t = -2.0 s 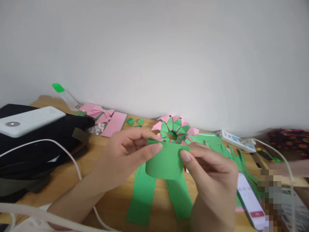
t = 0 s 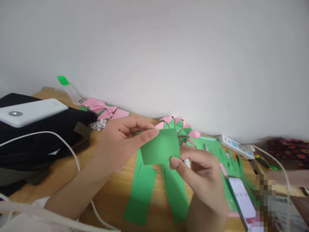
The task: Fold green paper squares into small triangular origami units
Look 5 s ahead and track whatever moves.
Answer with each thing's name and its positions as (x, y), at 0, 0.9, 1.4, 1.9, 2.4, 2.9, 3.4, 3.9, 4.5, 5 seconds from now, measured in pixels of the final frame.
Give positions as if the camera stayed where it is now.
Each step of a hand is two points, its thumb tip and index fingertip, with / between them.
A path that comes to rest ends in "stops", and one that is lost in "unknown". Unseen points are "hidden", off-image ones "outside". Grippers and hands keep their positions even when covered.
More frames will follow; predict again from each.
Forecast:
green paper sheet: (160, 147) (166, 168) (166, 164) (169, 161) (179, 147) (173, 145) (177, 137) (176, 136) (169, 140) (168, 142)
left hand: (158, 130)/(156, 132) (169, 147)/(168, 155) (166, 145)/(167, 153) (164, 142)/(165, 149) (169, 151)/(168, 148) (167, 148)/(162, 142) (155, 126)/(154, 124) (165, 150)/(167, 140) (159, 133)/(163, 129) (166, 145)/(168, 142)
right hand: (171, 157)/(178, 174) (177, 152)/(175, 151) (190, 151)/(190, 154) (184, 155)/(184, 160) (194, 138)/(193, 139) (172, 152)/(176, 133) (189, 142)/(194, 131) (191, 139)/(190, 132) (177, 159)/(183, 131) (175, 146)/(174, 144)

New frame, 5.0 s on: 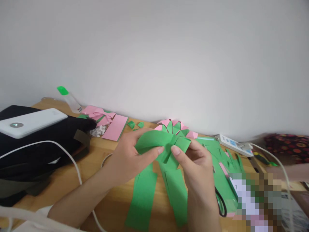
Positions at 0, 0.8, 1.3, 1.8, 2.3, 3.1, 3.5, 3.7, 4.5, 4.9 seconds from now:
green paper sheet: (164, 144) (181, 134) (179, 157) (180, 169) (166, 166) (169, 172) (169, 170) (169, 169) (168, 167) (171, 165)
left hand: (163, 147)/(165, 143) (161, 135)/(160, 140) (159, 144)/(158, 144) (161, 154)/(167, 148) (161, 157)/(170, 152) (164, 160)/(172, 155) (165, 158)/(172, 151) (165, 158)/(170, 150) (166, 146)/(164, 146) (162, 142)/(161, 149)
right hand: (171, 146)/(171, 145) (170, 141)/(172, 142) (169, 191)/(163, 153) (194, 188)/(177, 141) (177, 157)/(170, 148) (168, 156)/(168, 161) (168, 153)/(169, 156) (168, 152)/(168, 156) (174, 155)/(176, 161) (179, 153)/(180, 158)

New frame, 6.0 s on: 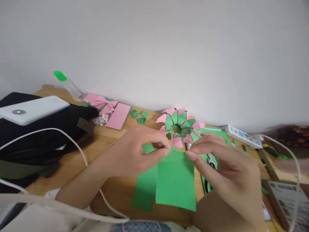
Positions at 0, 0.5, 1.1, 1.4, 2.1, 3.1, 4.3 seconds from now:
green paper sheet: (176, 178) (174, 156) (175, 148) (178, 161) (169, 167) (175, 142) (177, 154)
left hand: (166, 147)/(166, 157) (175, 141)/(171, 141) (166, 132)/(176, 130) (166, 142)/(178, 145) (185, 155)/(187, 139) (173, 132)/(167, 128) (180, 153)/(182, 152)
right hand: (187, 153)/(188, 158) (193, 132)/(193, 136) (179, 164)/(176, 154) (187, 157)/(193, 167) (173, 160)/(178, 160) (184, 155)/(192, 153) (181, 149)/(184, 152)

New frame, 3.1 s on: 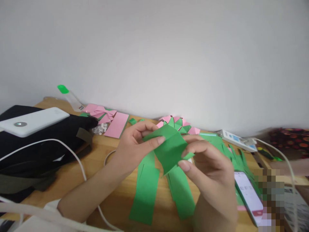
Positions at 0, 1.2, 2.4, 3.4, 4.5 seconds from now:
green paper sheet: (169, 147) (172, 159) (170, 159) (165, 156) (158, 147)
left hand: (167, 138)/(162, 134) (175, 157)/(175, 156) (172, 151)/(175, 153) (167, 145)/(164, 150) (162, 134)/(159, 139)
right hand: (178, 159)/(184, 156) (175, 153)/(178, 156) (174, 150)/(176, 157) (173, 145)/(178, 155) (166, 144)/(172, 153)

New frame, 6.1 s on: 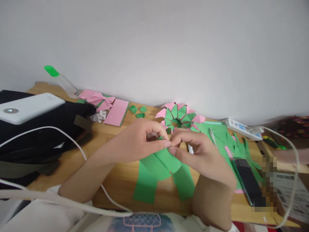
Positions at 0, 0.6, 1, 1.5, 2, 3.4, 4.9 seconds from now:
green paper sheet: (162, 161) (169, 153) (169, 152) (171, 155) (184, 147) (188, 132) (184, 139)
left hand: (169, 142)/(165, 149) (172, 136)/(167, 142) (169, 133)/(167, 139) (167, 132)/(165, 138) (156, 124)/(160, 130) (173, 144)/(187, 131) (177, 133)/(177, 125)
right hand: (168, 148)/(173, 156) (174, 134)/(174, 142) (175, 133)/(177, 141) (183, 135)/(183, 139) (193, 133)/(194, 140) (189, 136)/(184, 135) (184, 137)/(189, 136)

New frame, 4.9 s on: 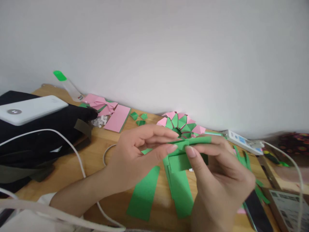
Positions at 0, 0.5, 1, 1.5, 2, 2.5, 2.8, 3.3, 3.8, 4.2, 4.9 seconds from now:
green paper sheet: (185, 153) (188, 156) (188, 158) (186, 156) (183, 157) (173, 165) (173, 156) (174, 156) (175, 156) (176, 161) (177, 163)
left hand: (178, 146)/(179, 138) (171, 135)/(183, 133) (173, 142)/(180, 151) (174, 141)/(182, 152) (175, 142)/(175, 156) (171, 147)/(167, 160) (175, 147)/(167, 155) (175, 149)/(160, 155) (174, 155)/(156, 160) (173, 159)/(150, 159) (172, 160)/(152, 161)
right hand: (185, 150)/(190, 150) (191, 151)/(194, 153) (190, 151)/(193, 153) (187, 150)/(190, 150) (182, 151)/(187, 151) (179, 150)/(179, 152) (181, 145)/(181, 152) (184, 144)/(184, 152) (178, 152)/(179, 156) (175, 156)/(179, 161) (178, 149)/(179, 153)

